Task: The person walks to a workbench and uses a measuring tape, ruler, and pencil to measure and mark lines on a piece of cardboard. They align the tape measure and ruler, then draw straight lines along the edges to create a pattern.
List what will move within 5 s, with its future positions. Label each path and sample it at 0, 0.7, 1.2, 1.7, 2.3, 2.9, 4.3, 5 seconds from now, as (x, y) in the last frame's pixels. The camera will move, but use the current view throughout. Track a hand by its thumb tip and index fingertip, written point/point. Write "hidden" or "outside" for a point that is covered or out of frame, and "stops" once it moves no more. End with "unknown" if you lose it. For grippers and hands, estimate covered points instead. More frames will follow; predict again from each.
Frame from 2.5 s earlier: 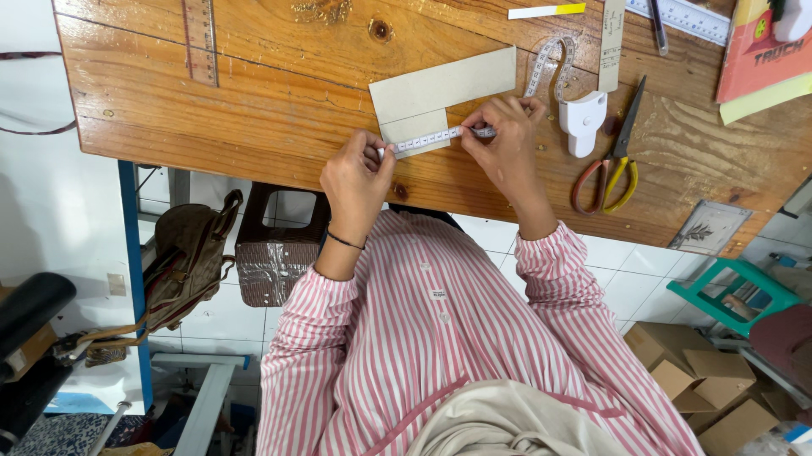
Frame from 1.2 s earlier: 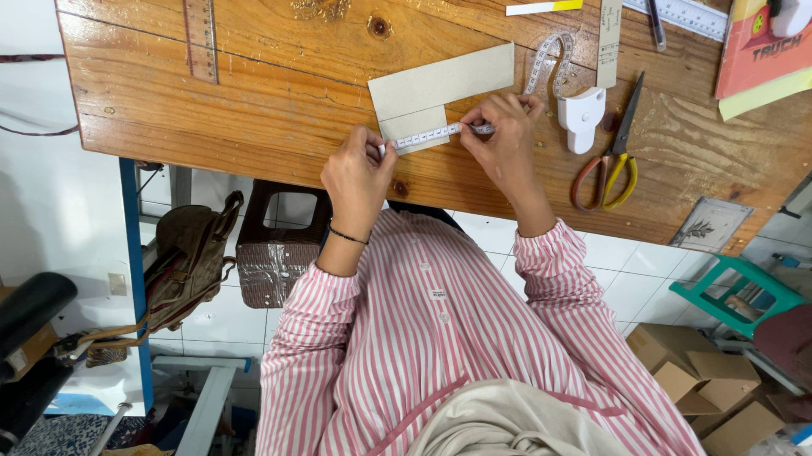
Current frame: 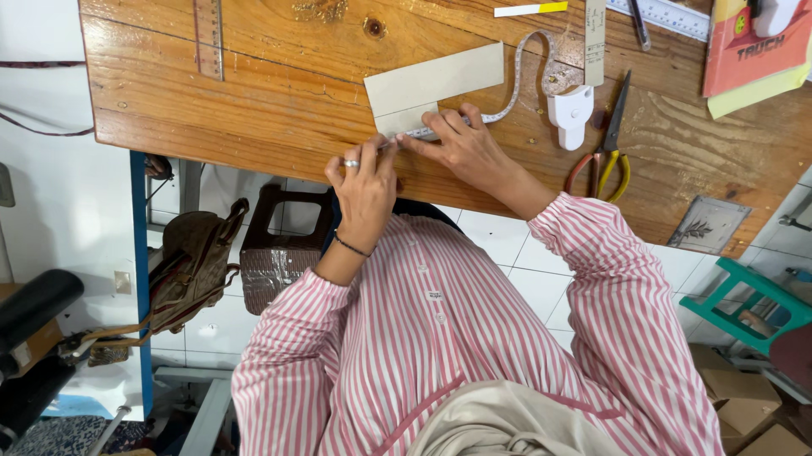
white measuring tape with retractable case: (422, 132) (438, 128) (443, 126) (441, 129) (419, 135) (409, 140) stops
dark purple pen: (638, 20) (638, 20) outside (646, 23) stops
left hand: (383, 165)/(389, 141) (401, 180)/(389, 143) (401, 180)/(392, 142) (405, 183)/(394, 145) (409, 181)/(396, 144) (413, 183)/(398, 148) stops
right hand: (432, 141)/(399, 135) (498, 87)/(480, 71) (649, 13)/(664, 13) outside (415, 121)/(422, 110) (412, 133)/(416, 129) (409, 133)/(413, 129) (413, 124)/(416, 121)

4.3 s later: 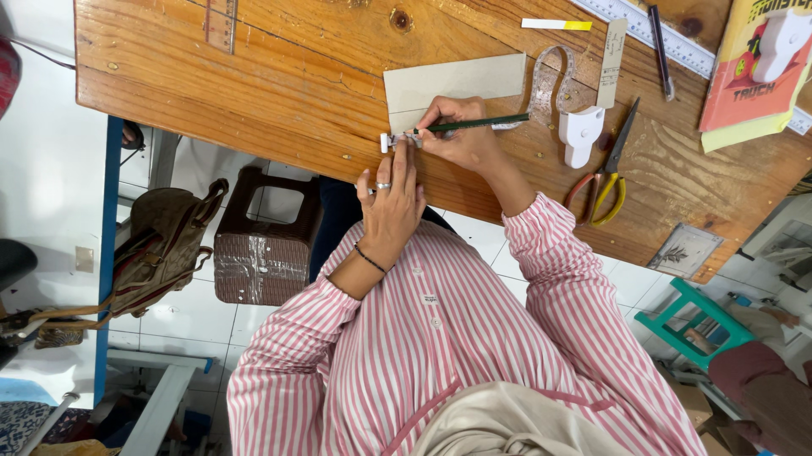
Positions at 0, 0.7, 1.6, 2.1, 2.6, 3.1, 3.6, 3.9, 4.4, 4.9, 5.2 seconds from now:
white measuring tape with retractable case: (417, 139) (419, 137) (451, 130) stops
dark green pencil: (475, 123) (481, 118) (499, 168) (493, 156) (497, 156) (496, 159) (483, 172) stops
right hand: (419, 132)/(423, 129) (424, 124)/(428, 122) (485, 138)/(475, 127) (473, 130)/(473, 119) (475, 130)/(476, 119) (477, 132)/(477, 123) (465, 147)/(461, 139) stops

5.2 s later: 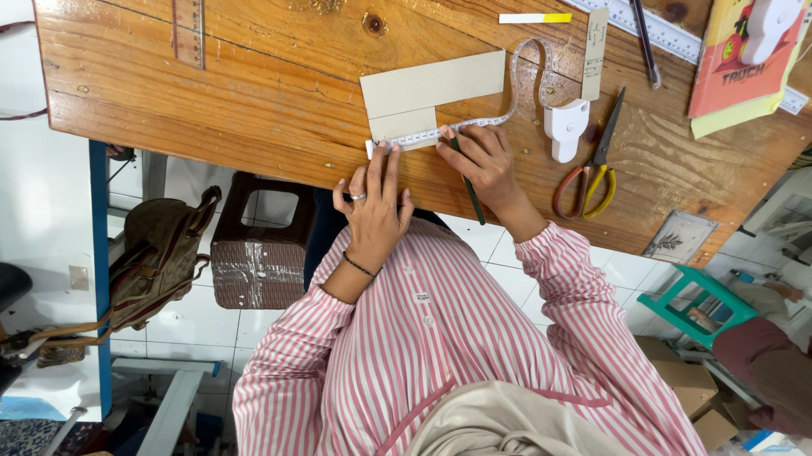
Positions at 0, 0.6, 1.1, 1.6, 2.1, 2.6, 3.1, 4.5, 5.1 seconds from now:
dark green pencil: (466, 176) (467, 176) (465, 176) (466, 175) (466, 175) (474, 165) (456, 116) (458, 121) (483, 146)
right hand: (449, 153)/(441, 142) (447, 153)/(442, 144) (448, 152)/(441, 141) (448, 151)/(441, 142) (448, 151)/(443, 142) (455, 137)/(443, 128) (404, 132)/(401, 127) (404, 132)/(406, 134) (451, 117)/(443, 108)

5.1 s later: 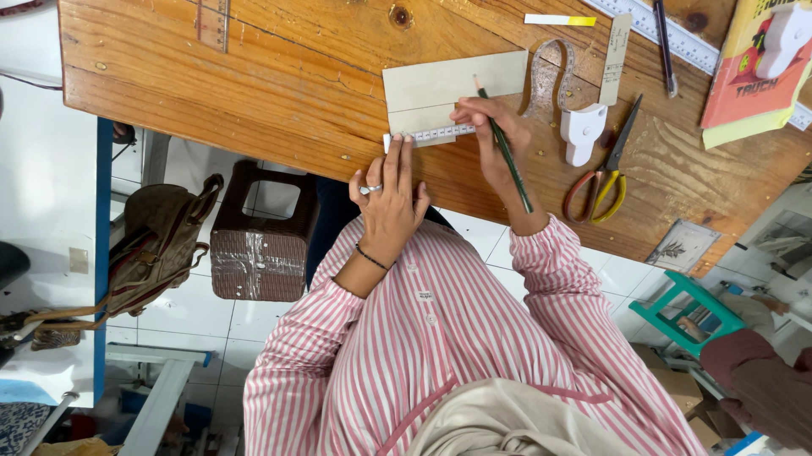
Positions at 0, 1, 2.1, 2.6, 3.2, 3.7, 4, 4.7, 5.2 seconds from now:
dark green pencil: (502, 144) (502, 155) (494, 162) (495, 161) (497, 160) (498, 159) (498, 158) (500, 160) (492, 155)
left hand: (421, 182)/(405, 140) (419, 182)/(402, 141) (417, 184)/(406, 144) (419, 183)/(408, 145) (417, 175)/(404, 141) (404, 156)/(394, 133) (402, 156)/(395, 135) (403, 155)/(394, 135) (410, 152)/(403, 139)
right hand: (471, 114)/(464, 104) (482, 132)/(482, 126) (481, 134)/(476, 129) (482, 134)/(480, 130) (482, 130)/(483, 127) (484, 131)/(484, 127) (484, 130)/(484, 126) (490, 135)/(488, 128) (465, 137)/(472, 123)

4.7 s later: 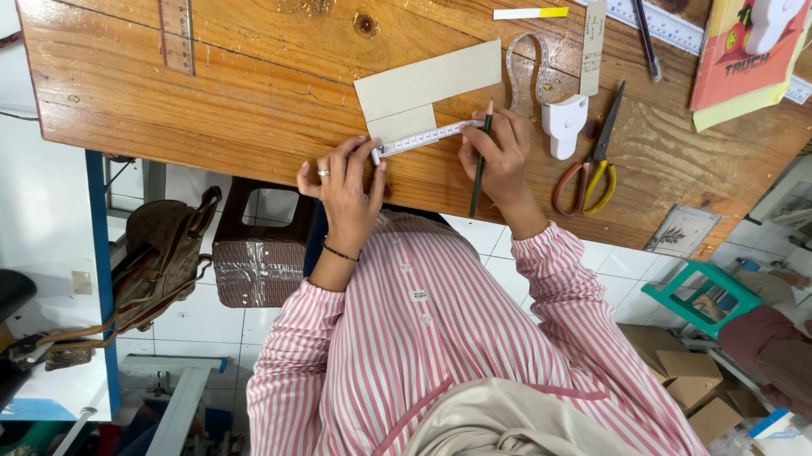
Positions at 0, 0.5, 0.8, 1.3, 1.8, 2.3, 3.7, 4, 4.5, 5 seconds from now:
dark green pencil: (481, 160) (472, 155) (476, 155) (487, 153) (478, 147) (478, 146) (476, 144) (477, 144) (473, 145) (467, 148)
left hand: (383, 160)/(372, 142) (390, 157)/(382, 145) (391, 162)/(389, 153) (391, 159)/(383, 146) (388, 151)/(378, 137) (391, 149)/(376, 134) stops
right hand: (470, 135)/(466, 128) (444, 138)/(449, 125) (447, 143)/(448, 124) (451, 140)/(457, 134) (443, 129)/(454, 126) (444, 128)/(455, 126) (442, 125)/(454, 124) (442, 125)/(454, 123) (444, 127)/(451, 125) (447, 128)/(448, 125)

